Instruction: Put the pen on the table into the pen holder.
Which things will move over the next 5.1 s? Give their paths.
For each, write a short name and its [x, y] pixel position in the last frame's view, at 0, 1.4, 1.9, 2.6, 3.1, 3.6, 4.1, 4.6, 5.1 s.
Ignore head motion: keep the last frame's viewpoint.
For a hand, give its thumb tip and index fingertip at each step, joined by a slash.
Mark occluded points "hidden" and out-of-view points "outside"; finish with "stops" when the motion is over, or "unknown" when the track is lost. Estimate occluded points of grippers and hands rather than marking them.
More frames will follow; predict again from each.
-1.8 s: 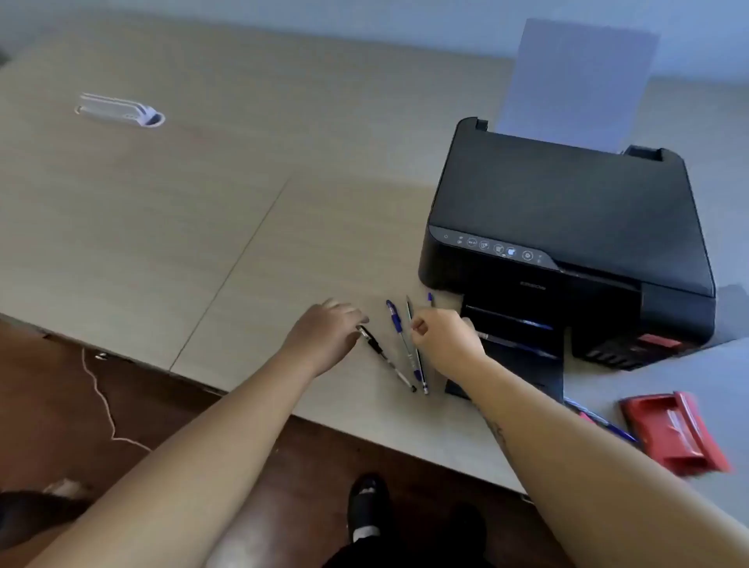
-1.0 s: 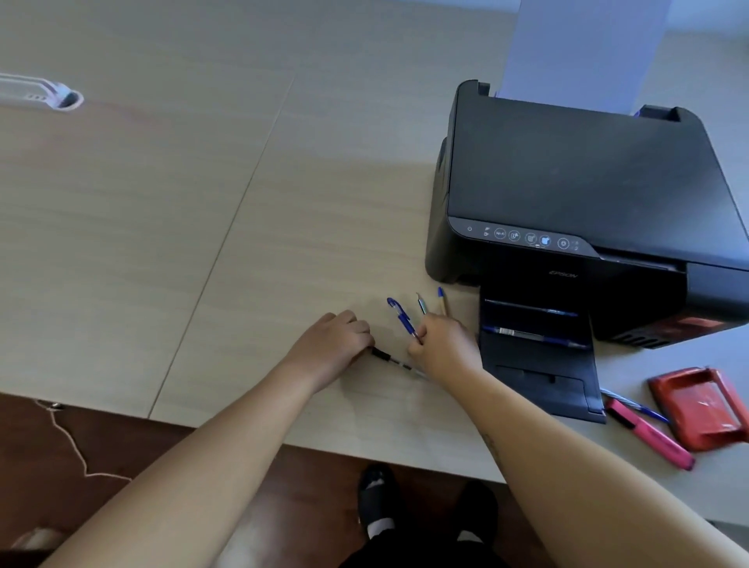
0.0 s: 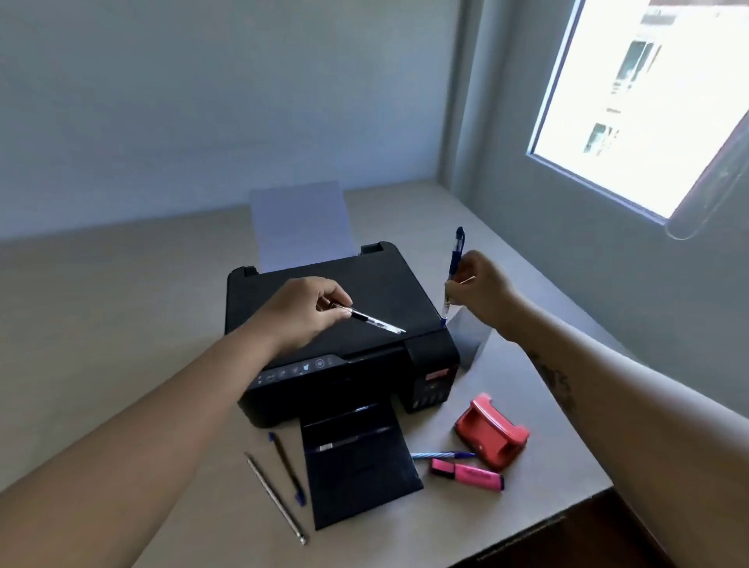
black and clear gel pen: [366, 319] [465, 309] stops
blue and clear gel pen: [452, 274] [469, 315] stops
striped pencil: [276, 498] [276, 498] [276, 498] [276, 498] [278, 496] [226, 491] [173, 451] [330, 290] [471, 279]
tan pen with blue ends: [287, 467] [287, 467] [287, 467] [287, 467] [287, 467] [274, 470] [239, 401] [383, 276] [503, 278]
left hand: [349, 314]/[350, 308] [459, 289]/[452, 280] [360, 287]/[354, 290] [234, 446]/[225, 456] [260, 461]/[248, 483] [221, 499]/[220, 499] [166, 415]/[163, 417] [323, 261]/[320, 259] [477, 260]/[470, 259]
right hand: [449, 289]/[451, 278] [499, 303]/[496, 300] [417, 285]/[414, 292] [290, 426]/[287, 432] [280, 447]/[281, 447] [262, 467]/[271, 462] [233, 398]/[234, 395] [381, 273]/[381, 269] [505, 277]/[505, 270]

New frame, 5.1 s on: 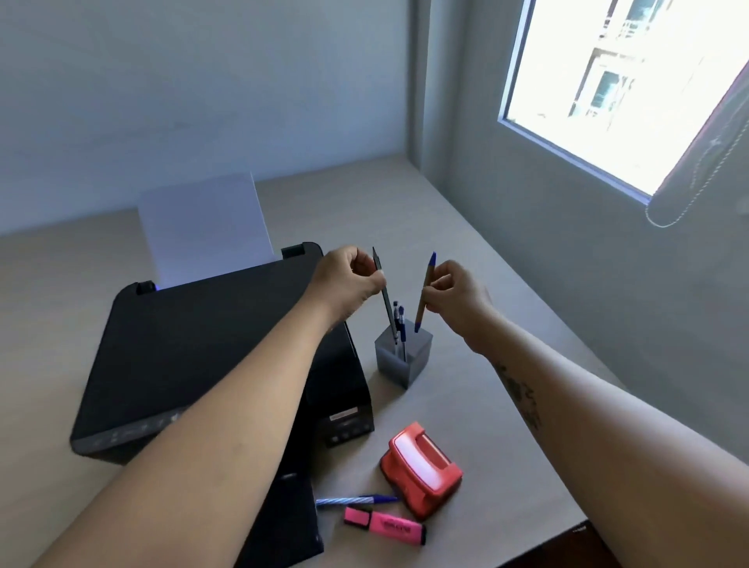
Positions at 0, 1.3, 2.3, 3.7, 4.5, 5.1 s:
striped pencil: [385, 295] [402, 317] stops
tan pen with blue ends: [425, 292] hidden [410, 335] stops
translucent blue ballpoint pen: [258, 448] [258, 448] [260, 448] [313, 332] [390, 334] hidden
clear pen with dark blue grip: [261, 479] [261, 479] [260, 477] [399, 310] [427, 328] hidden
left hand: [383, 275]/[375, 274] [340, 301]/[338, 309] [210, 468]/[217, 454] [268, 352]/[271, 350] [398, 322]/[391, 323] [381, 317]/[379, 321]
right hand: [424, 291]/[426, 282] [397, 315]/[401, 324] [275, 477]/[275, 461] [428, 343]/[426, 341] [426, 321]/[427, 319] [433, 316]/[431, 318]

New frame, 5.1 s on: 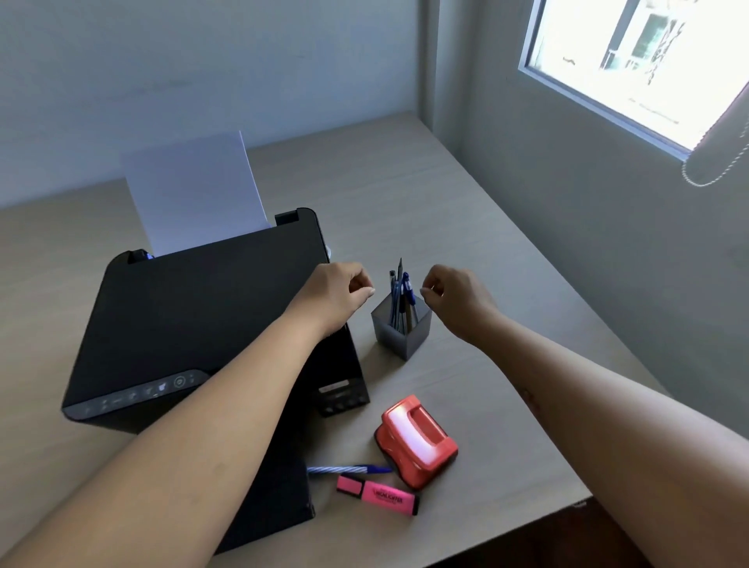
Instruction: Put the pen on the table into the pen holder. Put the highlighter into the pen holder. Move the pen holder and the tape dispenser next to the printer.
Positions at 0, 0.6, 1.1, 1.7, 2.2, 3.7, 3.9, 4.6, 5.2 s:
blue and white striped pen: [349, 470] [349, 470] [348, 475] [356, 461] [341, 530] [408, 298] [408, 303] hidden hidden
pink highlighter: [378, 494] [378, 494] [369, 492] [390, 499] [413, 467] [418, 289] [417, 302] [400, 296] [400, 296]
left hand: [371, 288]/[369, 292] [332, 437]/[332, 433] [332, 473]/[338, 467] [340, 466]/[341, 463] [359, 470]/[357, 465] [405, 275]/[393, 275] [405, 287]/[396, 288] [403, 326]/[393, 306] [410, 340]/[389, 322]
right hand: [428, 287]/[427, 289] [385, 430]/[386, 429] [380, 500]/[379, 489] [407, 509]/[401, 491] [406, 502]/[415, 485] [418, 285]/[419, 280] [418, 299]/[422, 299] [434, 331]/[437, 320] [383, 426]/[408, 425]

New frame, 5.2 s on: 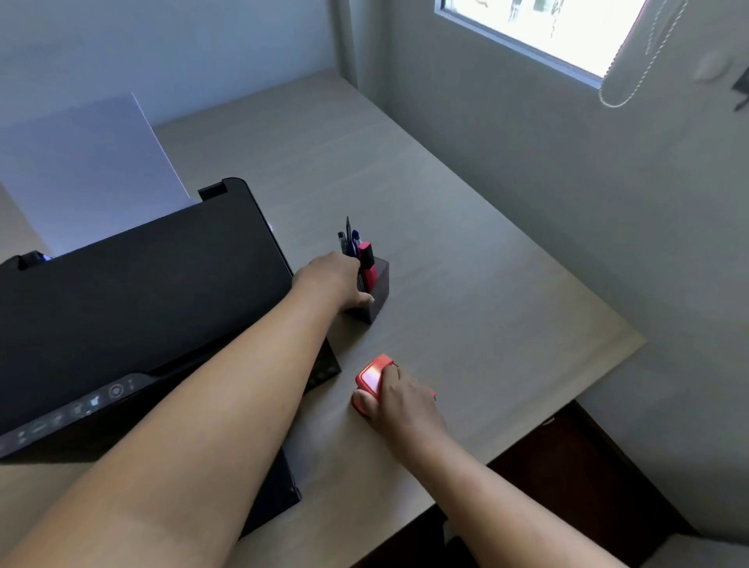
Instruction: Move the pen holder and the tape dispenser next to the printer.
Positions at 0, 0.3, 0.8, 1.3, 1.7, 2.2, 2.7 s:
gray mesh pen holder: [367, 293] [365, 286] [357, 272] [347, 269] [347, 264] [342, 272] [342, 272]
red hole punch (tape dispenser): [387, 388] [411, 358] [420, 279] [402, 254] [400, 249] [387, 261] [387, 261]
left hand: [371, 299]/[347, 285] [377, 291]/[347, 280] [378, 268]/[348, 283] [374, 257]/[343, 282] [366, 249]/[325, 257] [218, 263]/[200, 266] [99, 338]/[63, 316]
right hand: [358, 389]/[384, 384] [397, 358]/[411, 344] [408, 279]/[409, 269] [391, 255]/[389, 247] [384, 250]/[378, 220] [278, 221]/[277, 192] [193, 293]/[204, 253]

